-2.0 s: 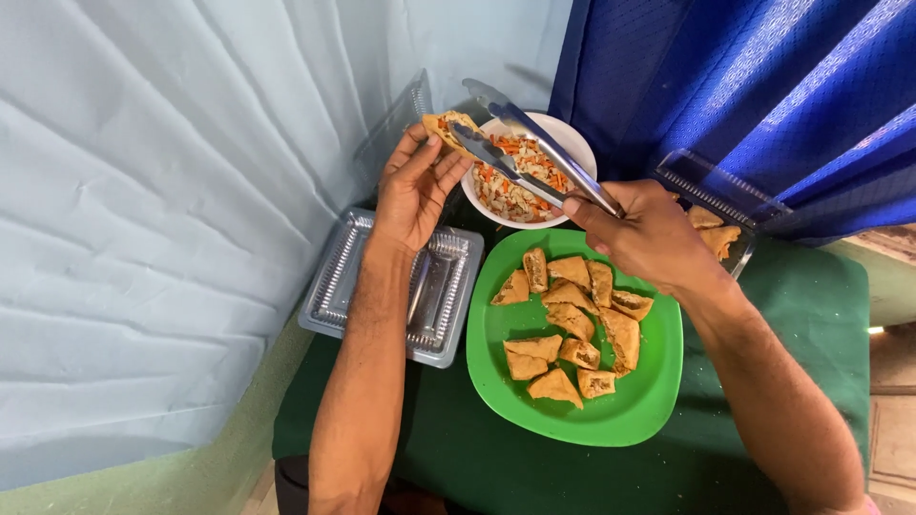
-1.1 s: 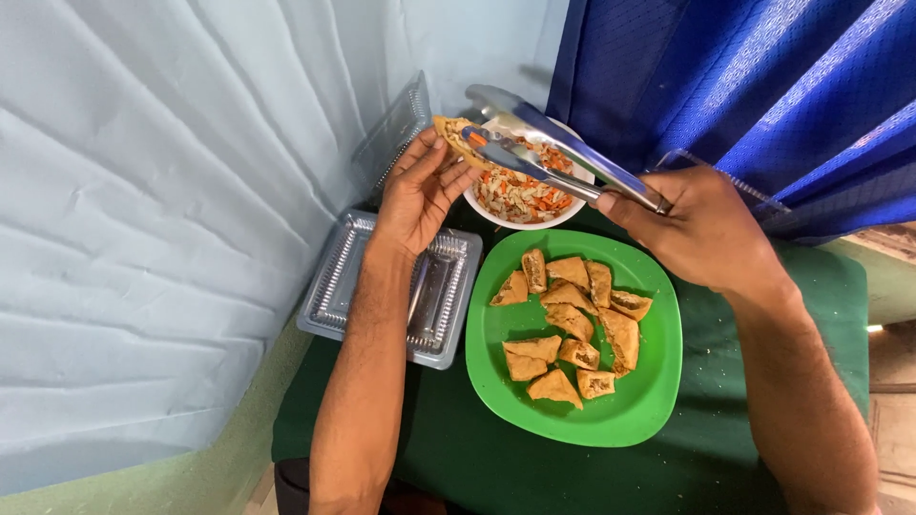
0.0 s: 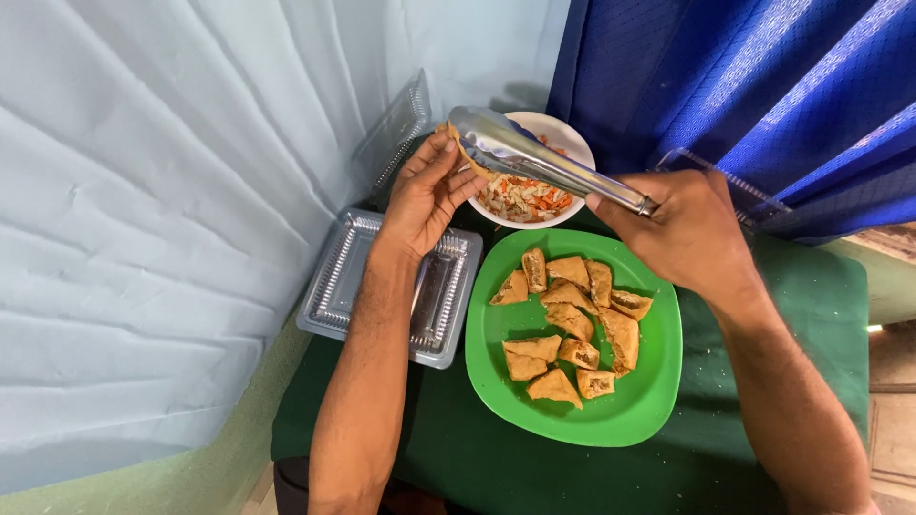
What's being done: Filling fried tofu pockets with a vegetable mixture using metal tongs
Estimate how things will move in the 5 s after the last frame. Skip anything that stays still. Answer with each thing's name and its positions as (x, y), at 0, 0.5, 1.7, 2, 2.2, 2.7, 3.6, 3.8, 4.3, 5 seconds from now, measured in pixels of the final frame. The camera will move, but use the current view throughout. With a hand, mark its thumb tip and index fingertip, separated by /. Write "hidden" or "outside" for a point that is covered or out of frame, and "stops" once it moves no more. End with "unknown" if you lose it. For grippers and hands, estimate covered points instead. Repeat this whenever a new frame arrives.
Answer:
metal tongs: (558, 169) (557, 173) (575, 158) (563, 169) (586, 145) (589, 159) (578, 177) (592, 160) (625, 160) (591, 194)
fried tofu pocket with vegetable filling: (471, 152) (464, 146) (471, 145) (470, 145) (450, 134) (439, 124) (453, 128) (450, 133) (454, 130) (452, 138)
left hand: (450, 152)/(457, 132) (444, 147)/(449, 137) (445, 146)/(455, 126) (443, 145)/(450, 132) (424, 140)/(432, 123) (411, 133)/(423, 114) (422, 131)/(431, 120) (419, 133)/(428, 124) (424, 132)/(430, 124) (422, 141)/(435, 125)
right hand: (603, 203)/(591, 190) (590, 212)/(642, 250) (612, 204)/(632, 238) (594, 212)/(630, 252) (623, 193)/(635, 224) (620, 161)/(640, 212) (594, 200)/(604, 170) (615, 186)/(627, 159) (640, 183)/(649, 155) (618, 208)/(620, 172)

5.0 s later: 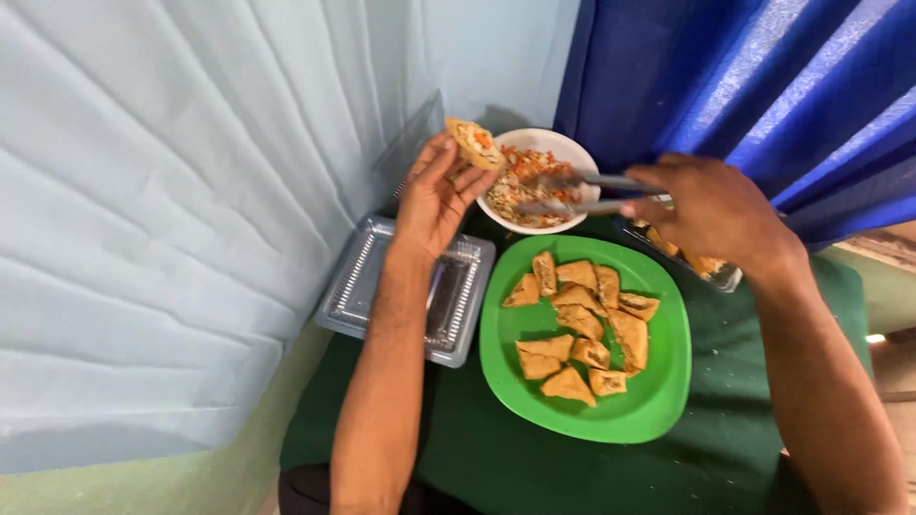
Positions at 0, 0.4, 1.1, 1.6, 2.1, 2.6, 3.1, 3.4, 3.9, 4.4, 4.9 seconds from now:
metal tongs: (607, 195) (587, 181) (608, 168) (602, 163) (597, 159) (600, 158) (586, 170) (602, 158) (581, 170) (594, 170) (608, 149)
right hand: (633, 207)/(634, 174) (621, 201)/(620, 166) (628, 184)/(633, 159) (625, 184)/(634, 155) (627, 184)/(637, 156) (633, 183)/(636, 155) (626, 191)/(630, 159) (642, 182)/(647, 149) (626, 191)/(630, 160) (617, 187)/(623, 167) (661, 173)/(661, 145)

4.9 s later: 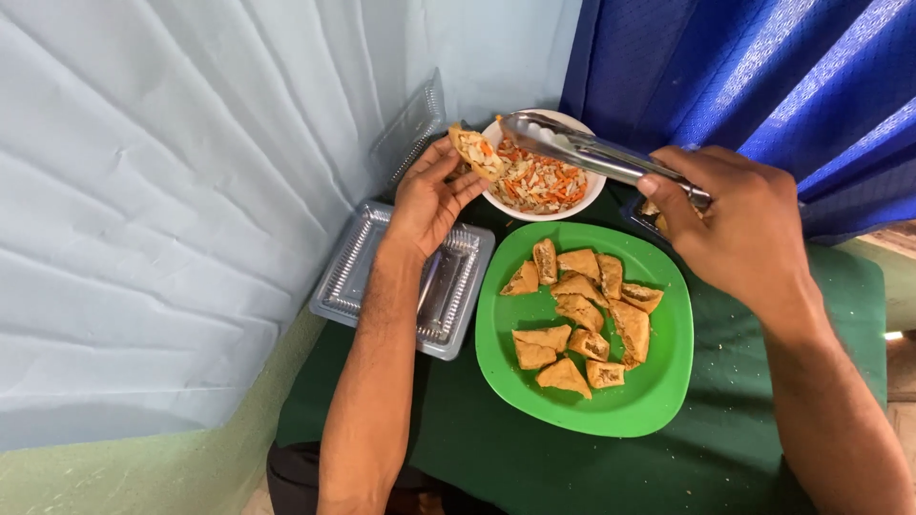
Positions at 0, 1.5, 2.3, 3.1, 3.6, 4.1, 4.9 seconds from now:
metal tongs: (604, 157) (582, 173) (590, 171) (597, 160) (580, 178) (586, 167) (599, 164)
fried tofu pocket with vegetable filling: (477, 153) (491, 164) (449, 142) (474, 151) (474, 153) (478, 153) (450, 140)
left hand: (453, 157)/(464, 138) (466, 160)/(475, 144) (432, 148)/(430, 139) (457, 160)/(461, 139) (462, 162)/(466, 139) (463, 164)/(466, 140) (434, 148)/(434, 133)
right hand: (658, 185)/(659, 155) (629, 196)/(636, 162) (611, 189)/(619, 164) (649, 184)/(650, 150) (625, 199)/(630, 174) (629, 198)/(639, 154) (614, 180)/(630, 158)

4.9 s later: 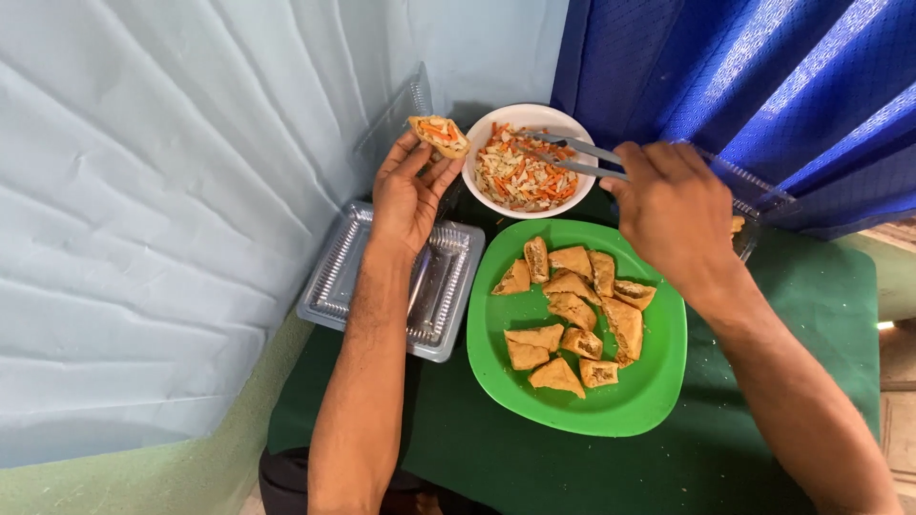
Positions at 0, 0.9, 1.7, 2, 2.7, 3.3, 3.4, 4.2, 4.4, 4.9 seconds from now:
metal tongs: (590, 159) (580, 166) (575, 163) (571, 164) (579, 157) (574, 148) (566, 155) (560, 157) (563, 146) (591, 150)
fried tofu pocket with vegetable filling: (439, 136) (448, 141) (466, 148) (468, 150) (473, 151) (471, 149) (468, 151) (465, 148) (466, 146) (462, 141)
left hand: (423, 144)/(423, 129) (429, 149)/(430, 133) (447, 156)/(454, 137) (453, 157)/(457, 135) (455, 159)/(456, 138) (453, 159)/(456, 136) (454, 159)/(458, 134) (447, 156)/(453, 137) stops
right hand: (605, 175)/(621, 152) (596, 175)/(608, 155) (619, 189)/(623, 153) (618, 189)/(624, 157) (612, 191)/(625, 140) (616, 188)/(627, 136) (609, 194)/(613, 143) (603, 199)/(606, 145) (604, 189)/(618, 135) (627, 191)/(637, 130)

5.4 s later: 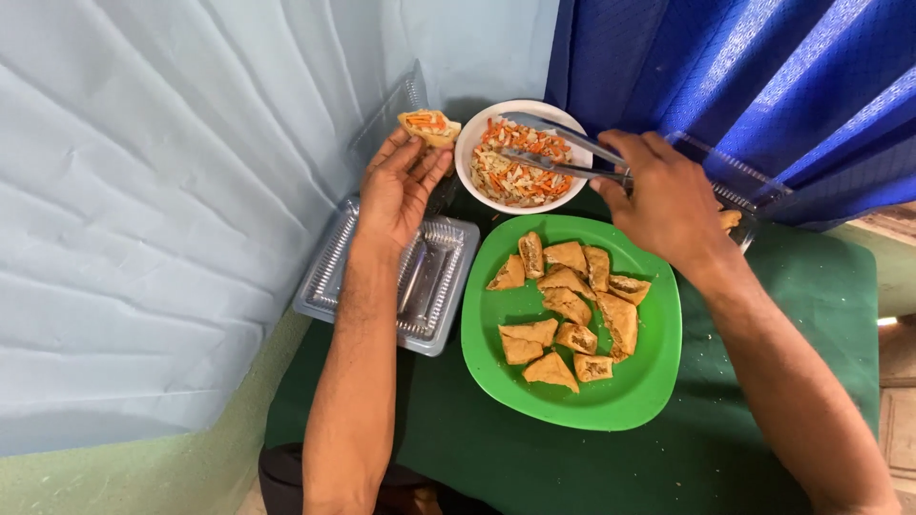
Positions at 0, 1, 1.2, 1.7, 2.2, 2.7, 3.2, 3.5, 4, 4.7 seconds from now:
metal tongs: (575, 154) (563, 172) (561, 172) (556, 177) (558, 178) (559, 179) (561, 177) (563, 179) (564, 237) (564, 237)
fried tofu pocket with vegetable filling: (431, 129) (416, 158) (419, 167) (416, 169) (419, 175) (420, 177) stops
left hand: (413, 140)/(414, 128) (392, 169)/(391, 154) (403, 178)/(406, 163) (395, 175)/(396, 160) (398, 178)/(399, 170) (397, 178)/(402, 168) (406, 192)/(400, 159) (405, 194)/(400, 155) (405, 163)/(400, 153) (401, 90)/(480, 47)
right hand: (604, 186)/(605, 139) (594, 206)/(591, 159) (591, 208)/(588, 161) (586, 213)/(582, 163) (584, 215)/(580, 162) (585, 217)/(580, 164) (584, 218)/(583, 164) (584, 218)/(583, 160) (590, 207)/(613, 137) (468, 138)/(462, 28)

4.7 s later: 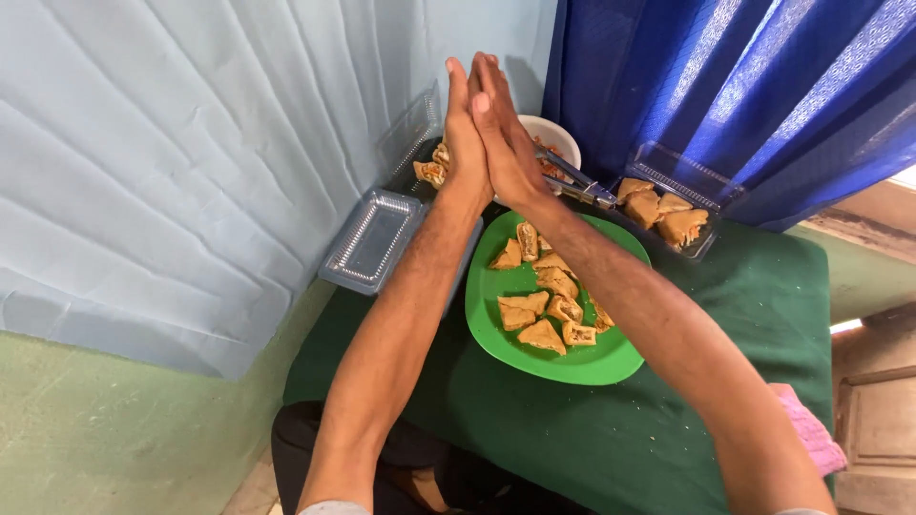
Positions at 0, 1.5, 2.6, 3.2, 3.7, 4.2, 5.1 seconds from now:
left hand: (449, 72)/(493, 59) (540, 135)/(517, 111) (544, 116)/(500, 96) (546, 117)/(495, 96) (543, 138)/(502, 46) (518, 108)/(496, 48) (481, 111)/(477, 67)
right hand: (485, 95)/(484, 44) (476, 78)/(439, 94) (459, 93)/(419, 109) (452, 107)/(422, 115) (448, 122)/(429, 106) (442, 121)/(434, 105) (431, 141)/(422, 123)

